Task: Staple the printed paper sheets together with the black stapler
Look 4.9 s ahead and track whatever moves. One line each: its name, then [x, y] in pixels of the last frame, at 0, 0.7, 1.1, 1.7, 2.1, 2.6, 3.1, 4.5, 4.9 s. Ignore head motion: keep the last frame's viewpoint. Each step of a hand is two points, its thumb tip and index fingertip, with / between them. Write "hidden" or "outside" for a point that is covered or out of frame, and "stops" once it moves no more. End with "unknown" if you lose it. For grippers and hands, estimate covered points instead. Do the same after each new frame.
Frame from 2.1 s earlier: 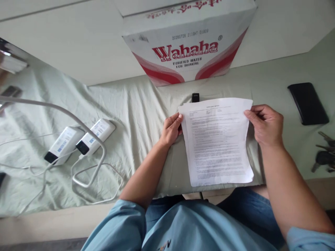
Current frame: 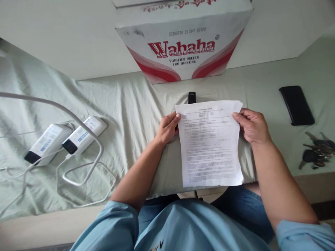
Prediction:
stack of printed paper sheets: [210, 145] [216, 158] [218, 159] [216, 157] [217, 156] [218, 155] [218, 158] [209, 143] [209, 143]
black stapler: [192, 98] [192, 98] [192, 98] [192, 98] [192, 98] [192, 105] [188, 109] [192, 97] [192, 97]
left hand: [183, 112]/[177, 125] [188, 121]/[187, 125] [184, 121]/[186, 121] [183, 119]/[187, 121] [183, 118]/[187, 115] [183, 121]/[193, 112] [180, 109]/[185, 119] [180, 111]/[178, 120] [180, 111]/[178, 120]
right hand: [230, 114]/[232, 116] [229, 121]/[234, 127] [227, 123]/[237, 129] [231, 119]/[233, 124] [231, 118]/[236, 123] [234, 118]/[237, 122] [235, 120]/[240, 122] [233, 115]/[239, 118] [236, 113]/[241, 112]

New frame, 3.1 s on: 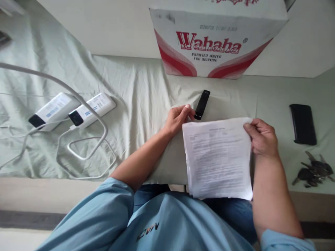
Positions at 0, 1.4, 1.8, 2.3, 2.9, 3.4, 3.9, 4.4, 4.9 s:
stack of printed paper sheets: [219, 159] [213, 143] [213, 142] [212, 142] [210, 143] [209, 142] stops
black stapler: [202, 105] [211, 92] stops
left hand: [192, 103]/[194, 115] [192, 105]/[187, 114] [193, 106]/[187, 114] [192, 104]/[184, 115] [190, 104]/[181, 116] stops
right hand: [244, 125]/[247, 129] [243, 120]/[247, 124] [245, 120]/[249, 120] [245, 120]/[249, 120] [241, 121]/[245, 121] [240, 119]/[244, 120] [237, 117]/[242, 114] [239, 115]/[243, 112] [240, 114]/[239, 117]

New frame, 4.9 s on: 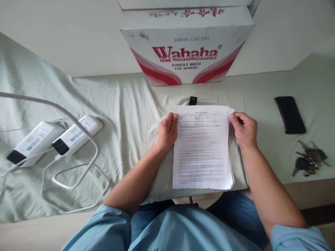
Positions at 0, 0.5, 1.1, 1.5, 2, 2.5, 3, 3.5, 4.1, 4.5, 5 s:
stack of printed paper sheets: [202, 147] [203, 147] [203, 145] [204, 148] [206, 154] [208, 159] [211, 165] stops
left hand: [180, 113]/[171, 126] [178, 113]/[171, 126] [177, 113]/[171, 125] [179, 113]/[171, 126] [182, 116]/[176, 126] [182, 118]/[183, 121] [181, 125]/[183, 130] [180, 122]/[182, 120] [184, 124]/[187, 125] [183, 123]/[186, 125] [182, 122]/[186, 116]
right hand: [229, 115]/[229, 117] [230, 115]/[230, 116] [227, 115]/[229, 110] [227, 118]/[230, 120] [224, 121]/[229, 124] [224, 127]/[230, 130] [223, 128]/[227, 129] [224, 125]/[229, 129] [227, 124]/[230, 127] [228, 123]/[231, 130] [231, 125]/[231, 128]

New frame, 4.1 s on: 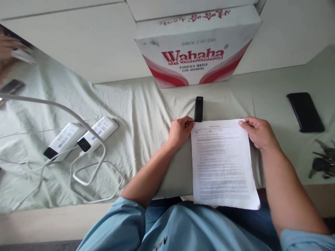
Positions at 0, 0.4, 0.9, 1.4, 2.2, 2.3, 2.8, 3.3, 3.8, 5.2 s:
stack of printed paper sheets: [223, 163] [222, 164] [221, 163] [222, 162] [219, 155] [219, 154] [218, 145] [217, 146] [215, 147] [214, 147]
black stapler: [199, 109] [199, 109] [199, 109] [198, 109] [202, 100] stops
left hand: [192, 123]/[194, 124] [191, 123]/[194, 124] [189, 121]/[193, 115] [187, 123]/[200, 116] [193, 119]/[190, 126] [197, 122]/[187, 128] [188, 115]/[184, 123] [187, 115]/[185, 123] stops
right hand: [234, 122]/[239, 126] [236, 122]/[240, 128] [239, 123]/[239, 127] [240, 122]/[239, 125] [242, 115]/[242, 117] [242, 114]/[243, 116] [242, 118]/[246, 120] [241, 118]/[243, 121] [238, 119]/[241, 122] [240, 119]/[243, 119]

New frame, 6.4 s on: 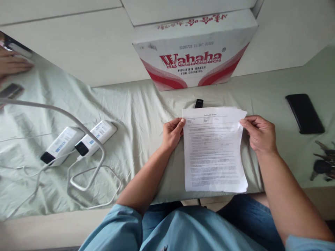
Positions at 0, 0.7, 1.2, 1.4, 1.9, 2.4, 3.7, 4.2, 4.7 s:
stack of printed paper sheets: [214, 150] [211, 150] [211, 149] [216, 160] [217, 168] [221, 168] [224, 162] [225, 157] [220, 149]
black stapler: [199, 104] [199, 104] [199, 104] [199, 104] [199, 104] [199, 104] [202, 112] [201, 106] [201, 106]
left hand: [185, 118]/[186, 127] [186, 118]/[186, 128] [186, 118]/[183, 129] [187, 118]/[185, 126] [191, 126]/[191, 130] [187, 126]/[191, 124] [191, 122]/[201, 118] [192, 128]/[190, 137] [188, 123]/[185, 128]
right hand: [238, 120]/[242, 121] [234, 120]/[236, 123] [234, 121]/[236, 121] [233, 125]/[236, 129] [230, 130]/[234, 136] [232, 129]/[239, 136] [236, 125]/[237, 128] [241, 119]/[242, 123] [237, 124]/[241, 123]

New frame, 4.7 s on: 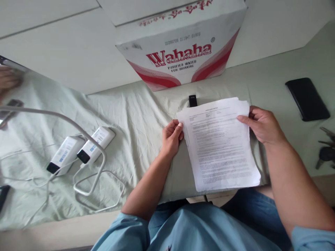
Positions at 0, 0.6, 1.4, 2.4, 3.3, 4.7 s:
left hand: [184, 122]/[182, 127] [183, 122]/[185, 129] [184, 122]/[184, 131] [185, 122]/[182, 133] stops
right hand: [234, 118]/[240, 116] [242, 112]/[246, 117] [238, 115]/[242, 120] [243, 114]/[244, 114] [243, 114]/[247, 118] [235, 116]/[244, 119]

